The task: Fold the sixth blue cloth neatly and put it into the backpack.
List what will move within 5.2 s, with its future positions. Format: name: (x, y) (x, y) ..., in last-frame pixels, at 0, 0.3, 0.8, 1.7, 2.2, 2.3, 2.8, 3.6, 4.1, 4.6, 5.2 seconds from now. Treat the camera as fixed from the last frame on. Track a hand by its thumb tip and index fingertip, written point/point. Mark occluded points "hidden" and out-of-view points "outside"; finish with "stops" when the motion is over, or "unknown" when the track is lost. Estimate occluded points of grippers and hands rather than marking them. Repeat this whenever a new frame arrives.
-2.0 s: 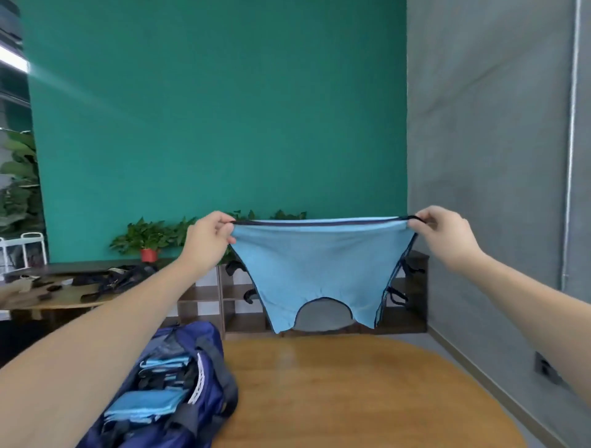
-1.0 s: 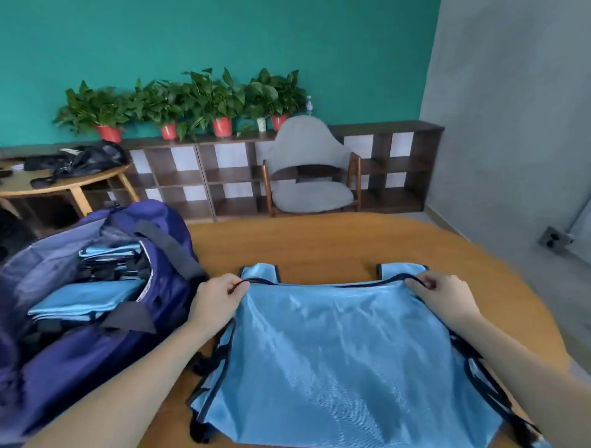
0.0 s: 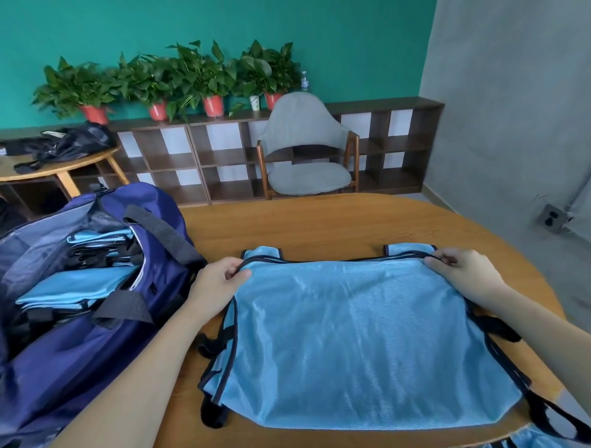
light blue vest with black trim: (351, 340) (351, 315) (352, 321) (343, 309) (344, 322) (343, 316) (334, 326) (343, 355) (352, 359) (377, 426) (341, 344)
left hand: (252, 270)/(250, 269) (242, 239)/(243, 238) (261, 248)/(254, 230) (256, 300)/(250, 273) (294, 307)/(268, 282) (293, 296)/(275, 271) (321, 293)/(308, 267) outside/(279, 431) outside/(262, 435) outside/(249, 445) (258, 292)/(255, 296)
right hand: (424, 257)/(427, 266) (429, 227)/(431, 234) (412, 243)/(422, 232) (389, 311)/(408, 284) (373, 317)/(375, 280) (371, 316)/(381, 282) (368, 331)/(371, 291) outside/(428, 401) outside/(455, 423) outside (385, 278)/(391, 287)

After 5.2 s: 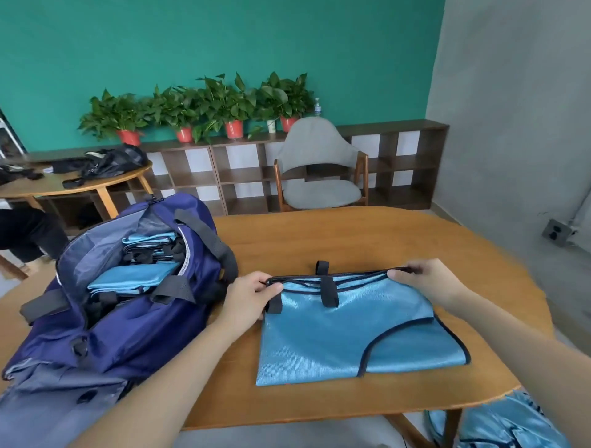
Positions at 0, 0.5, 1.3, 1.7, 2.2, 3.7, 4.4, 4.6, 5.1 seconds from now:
light blue vest with black trim: (351, 328) (352, 328) (342, 327) (340, 327) (343, 321) (354, 317) (363, 350) (364, 359) (367, 350)
left hand: (282, 283)/(278, 287) (274, 276)/(266, 279) (300, 303)/(297, 298) (300, 306)/(297, 292) (307, 302)/(306, 283) (341, 344)/(341, 331) (329, 443)/(324, 404) (317, 414)/(309, 411) (318, 337)/(312, 338)
right hand: (388, 273)/(394, 281) (390, 277)/(395, 272) (339, 317)/(333, 289) (326, 304)/(326, 269) (322, 301)/(316, 285) (388, 383)/(382, 364) (414, 418)/(406, 395) (416, 417)/(417, 410) (418, 381)/(411, 365)

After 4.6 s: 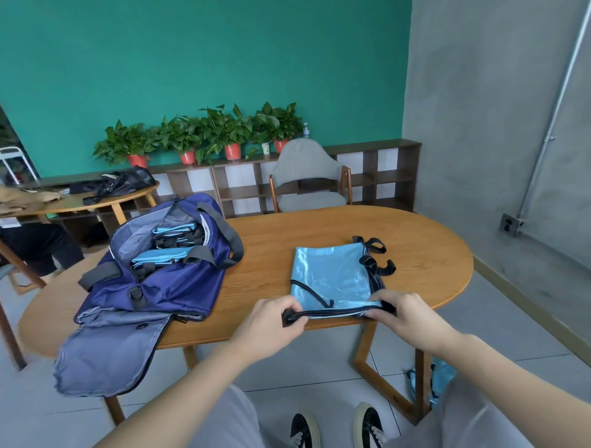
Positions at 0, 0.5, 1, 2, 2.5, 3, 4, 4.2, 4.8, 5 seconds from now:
light blue vest with black trim: (334, 281) (337, 279) (340, 274) (341, 267) (337, 269) (339, 266) (332, 266) (329, 263) (331, 258) (329, 256)
left hand: (304, 318)/(299, 318) (304, 271)/(300, 273) (309, 259)/(308, 261) (303, 246)/(297, 260) (297, 250)/(289, 246) (332, 276)/(334, 268) (324, 276)/(321, 260) (331, 271)/(320, 268) (316, 273)/(315, 270) (318, 274)/(320, 270)
right hand: (367, 312)/(369, 311) (371, 295)/(368, 290) (367, 273)/(369, 276) (352, 242)/(358, 250) (349, 246)/(358, 248) (348, 241)/(359, 250) (338, 268)/(343, 253) (344, 260)/(351, 246) (340, 262)/(340, 256) (331, 283)/(331, 279)

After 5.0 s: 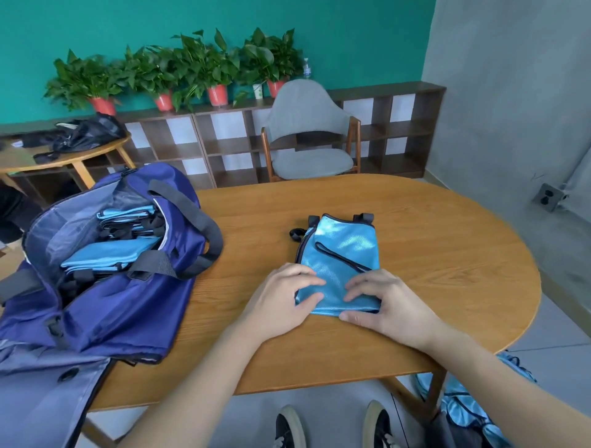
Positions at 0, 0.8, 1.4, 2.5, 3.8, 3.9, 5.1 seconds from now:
light blue vest with black trim: (339, 266) (331, 269) (334, 287) (331, 286) (329, 285) (325, 285) (325, 279)
left hand: (323, 291)/(325, 282) (308, 275)/(309, 275) (305, 267)/(302, 274) (313, 275)/(308, 294) (329, 277)/(320, 271) (317, 269)/(318, 264) (317, 287)/(323, 266)
right hand: (343, 314)/(342, 298) (344, 312)/(347, 286) (361, 274)/(365, 285) (350, 277)/(374, 285) (338, 291)/(356, 292) (339, 290)/(352, 287) (358, 275)/(348, 266)

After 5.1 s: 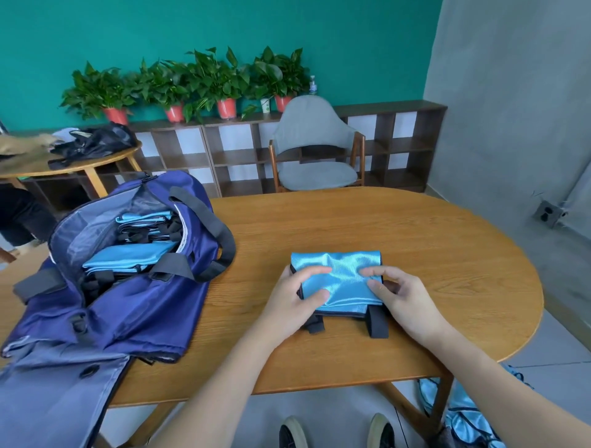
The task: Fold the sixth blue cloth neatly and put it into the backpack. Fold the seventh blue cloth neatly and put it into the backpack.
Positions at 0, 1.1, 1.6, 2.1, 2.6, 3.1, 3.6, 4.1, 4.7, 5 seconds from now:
light blue vest with black trim: (337, 284) (131, 223) (143, 248) (139, 250) (130, 244) stops
left hand: (329, 291)/(335, 271) (96, 224)/(111, 214) (117, 261)/(130, 251) (109, 258)/(123, 247) (118, 239)/(120, 221) (335, 244)/(335, 230) outside (554, 411)/(533, 398) (506, 413)/(493, 405) (497, 417)/(483, 408)
right hand: (368, 281)/(359, 272) (156, 222)/(155, 207) (157, 248)/(182, 223) (142, 246)/(186, 216) (147, 236)/(164, 220) (371, 267)/(377, 259) outside outside (545, 447)/(524, 433) outside/(516, 432)

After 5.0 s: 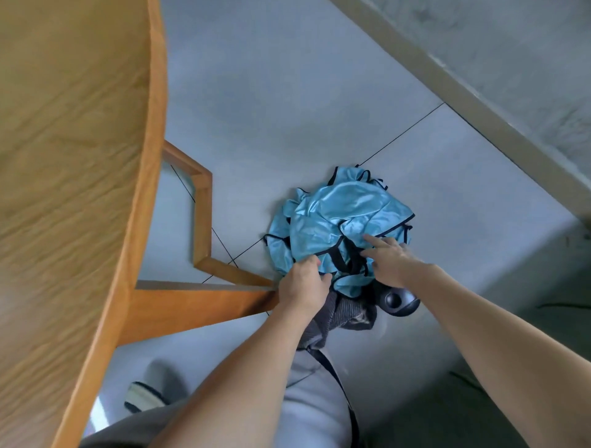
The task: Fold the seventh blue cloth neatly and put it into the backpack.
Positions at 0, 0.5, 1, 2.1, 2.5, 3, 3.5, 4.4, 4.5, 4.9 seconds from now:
light blue vest with black trim: (344, 222) (346, 225) (385, 263) hidden hidden hidden outside outside outside outside
left hand: (329, 270)/(317, 262) (337, 259)/(322, 241) (429, 233)/(422, 207) unknown
right hand: (379, 265)/(359, 252) (370, 260)/(368, 250) (463, 236)/(473, 216) unknown

